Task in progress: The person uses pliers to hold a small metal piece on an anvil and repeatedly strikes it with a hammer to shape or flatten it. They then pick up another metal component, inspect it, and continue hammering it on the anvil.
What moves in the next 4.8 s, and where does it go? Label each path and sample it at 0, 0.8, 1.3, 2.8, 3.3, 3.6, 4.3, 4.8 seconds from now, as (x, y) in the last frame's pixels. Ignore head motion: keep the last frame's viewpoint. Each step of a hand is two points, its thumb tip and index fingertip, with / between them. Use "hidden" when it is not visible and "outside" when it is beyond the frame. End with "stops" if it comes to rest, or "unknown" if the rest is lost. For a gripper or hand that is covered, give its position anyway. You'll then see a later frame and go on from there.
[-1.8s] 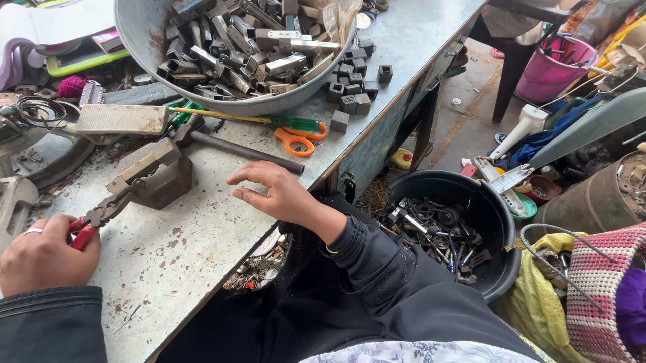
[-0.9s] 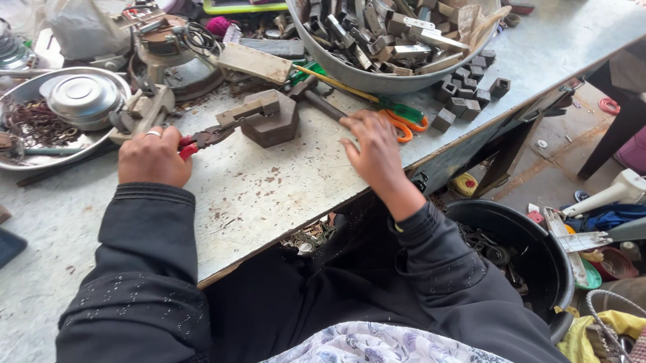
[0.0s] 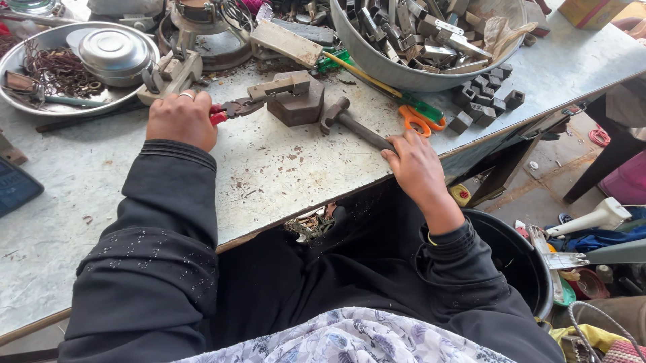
dark metal hammer: (361, 130) (327, 81) (330, 88) (341, 101) stops
red-handled pliers: (224, 111) (222, 109) (224, 109) (207, 116) (208, 115) (211, 115) (208, 113) (206, 113)
metal latch piece with square end: (280, 87) (277, 85) (276, 86) (260, 92) stops
left hand: (209, 113)/(202, 110) (207, 106)/(200, 108) (209, 104)/(201, 107) (200, 127)/(191, 122) (204, 122)/(189, 118) (208, 122)/(193, 119) (202, 122)/(192, 119) (199, 124)/(189, 119)
right hand: (381, 153)/(390, 139) (343, 122)/(343, 84) (343, 131)/(350, 93) (355, 128)/(360, 98) (352, 131)/(357, 100) stops

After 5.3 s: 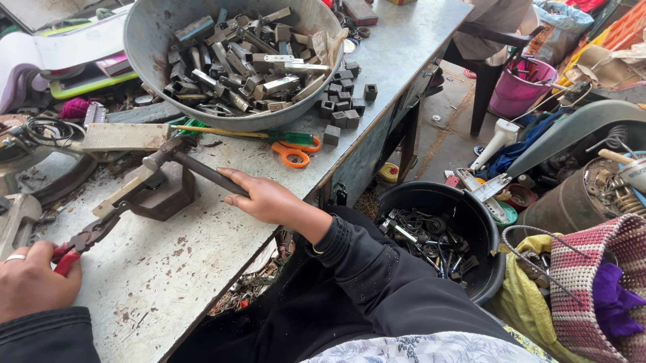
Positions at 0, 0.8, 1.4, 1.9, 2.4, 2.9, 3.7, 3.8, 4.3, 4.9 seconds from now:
dark metal hammer: (205, 172) (229, 144) (170, 128) (151, 194) (219, 163) stops
metal latch piece with square end: (127, 192) (132, 188) (127, 196) (113, 198) (134, 191) stops
left hand: (70, 260)/(52, 265) (66, 254)/(50, 258) (48, 258)/(48, 260) (43, 250)/(40, 256) (51, 251)/(45, 266) (72, 259)/(56, 264) stops
right hand: (225, 202)/(220, 170) (234, 175)/(235, 138) (231, 177)/(212, 144) (214, 219)/(175, 201) (237, 190)/(236, 160) (236, 199)/(227, 167) (239, 197)/(228, 166) stops

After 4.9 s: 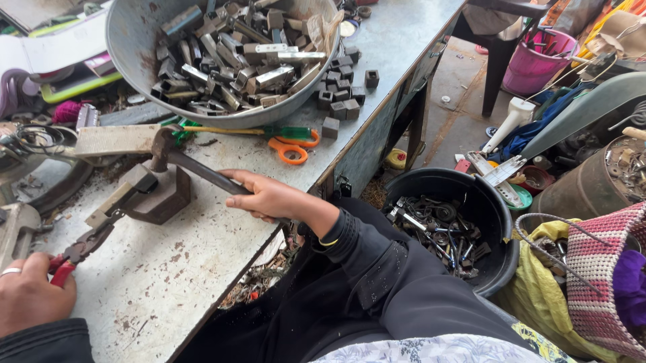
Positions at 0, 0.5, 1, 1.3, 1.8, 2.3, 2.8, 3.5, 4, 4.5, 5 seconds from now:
dark metal hammer: (203, 171) (203, 172) (204, 173) (204, 172) (202, 172) (212, 165) (203, 164) (157, 196) (197, 159) (202, 155) (200, 168)
left hand: (63, 276)/(49, 277) (54, 276)/(44, 275) (59, 275)/(45, 276) (61, 275)/(45, 274) (56, 277)/(44, 273) (39, 270)/(45, 278) (46, 266)/(44, 266) (66, 259)/(55, 275) (84, 272)/(77, 279) (85, 272)/(79, 277) (71, 266)/(66, 266)
right hand: (226, 204)/(216, 173) (225, 203)/(214, 174) (224, 204)/(215, 174) (224, 203)/(215, 174) (224, 202)/(215, 174) (234, 197)/(226, 164) (205, 184)/(177, 172) (203, 210)/(166, 182) (220, 192)/(204, 151) (220, 189)/(202, 147) (217, 200)/(201, 158)

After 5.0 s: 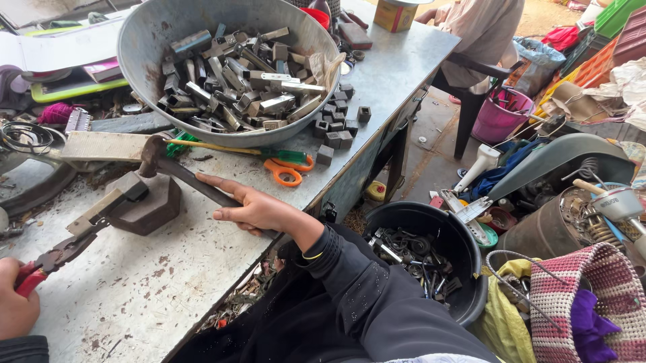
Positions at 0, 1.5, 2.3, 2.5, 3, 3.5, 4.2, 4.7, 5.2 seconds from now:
red-handled pliers: (42, 267) (45, 262) (46, 261) (46, 262) (44, 262) (43, 253) (50, 256) (51, 255) (56, 258)
left hand: (33, 275)/(28, 275) (40, 276)/(28, 271) (42, 272)/(31, 266) (40, 275)/(31, 268) (36, 277)/(23, 272) (2, 262)/(6, 261) (10, 264)/(12, 260) (8, 263)/(11, 257) (38, 267)/(27, 269)

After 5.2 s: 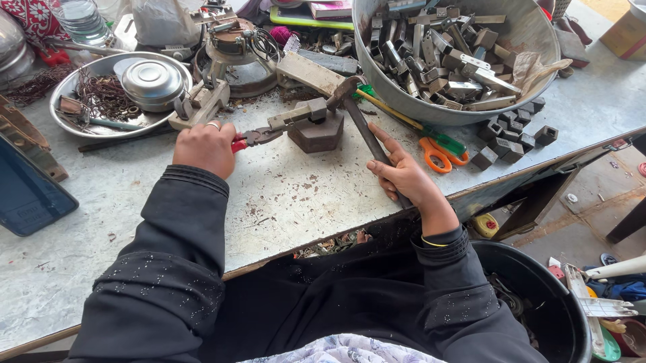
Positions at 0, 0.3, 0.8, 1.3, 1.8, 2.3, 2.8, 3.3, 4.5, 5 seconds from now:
red-handled pliers: (244, 139) (249, 145) (251, 153) (253, 151) (247, 152) stops
metal latch piece with square end: (298, 114) (300, 112) (310, 122) (314, 119) (304, 120) stops
left hand: (233, 139)/(226, 137) (256, 154)/(236, 151) (261, 165)/(242, 163) (260, 163)/(242, 158) (256, 164)/(235, 160) (256, 165)/(233, 164) stops

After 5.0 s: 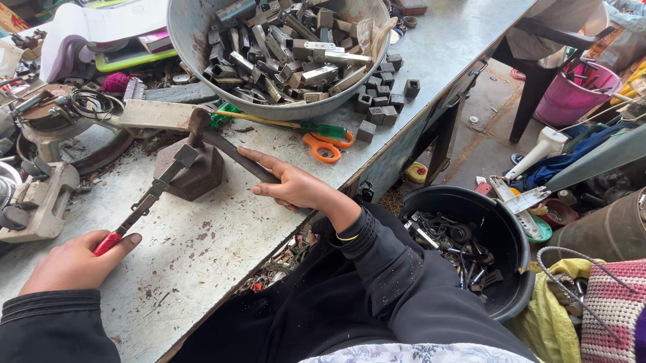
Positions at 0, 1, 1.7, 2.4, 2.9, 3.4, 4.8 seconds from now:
dark metal hammer: (237, 155) (239, 154) (242, 157) (235, 153) (229, 153) (192, 169) (229, 164)
red-handled pliers: (118, 232) (121, 231) (114, 225) (118, 220) (116, 221) (110, 220) (117, 217)
metal latch piece with square end: (174, 168) (177, 167) (170, 169) (171, 162) (157, 168) (142, 169) (155, 171)
left hand: (138, 239)/(113, 251) (138, 238)/(118, 248) (132, 240)/(108, 254) (133, 238)/(115, 261) (130, 235)/(119, 261) (127, 236)/(114, 265) (108, 240)/(102, 238)
right hand: (251, 194)/(240, 148) (255, 191)/(243, 146) (255, 193)/(243, 149) (252, 190)/(238, 145) (249, 192)/(239, 148) (236, 189)/(214, 162) (258, 196)/(240, 156)

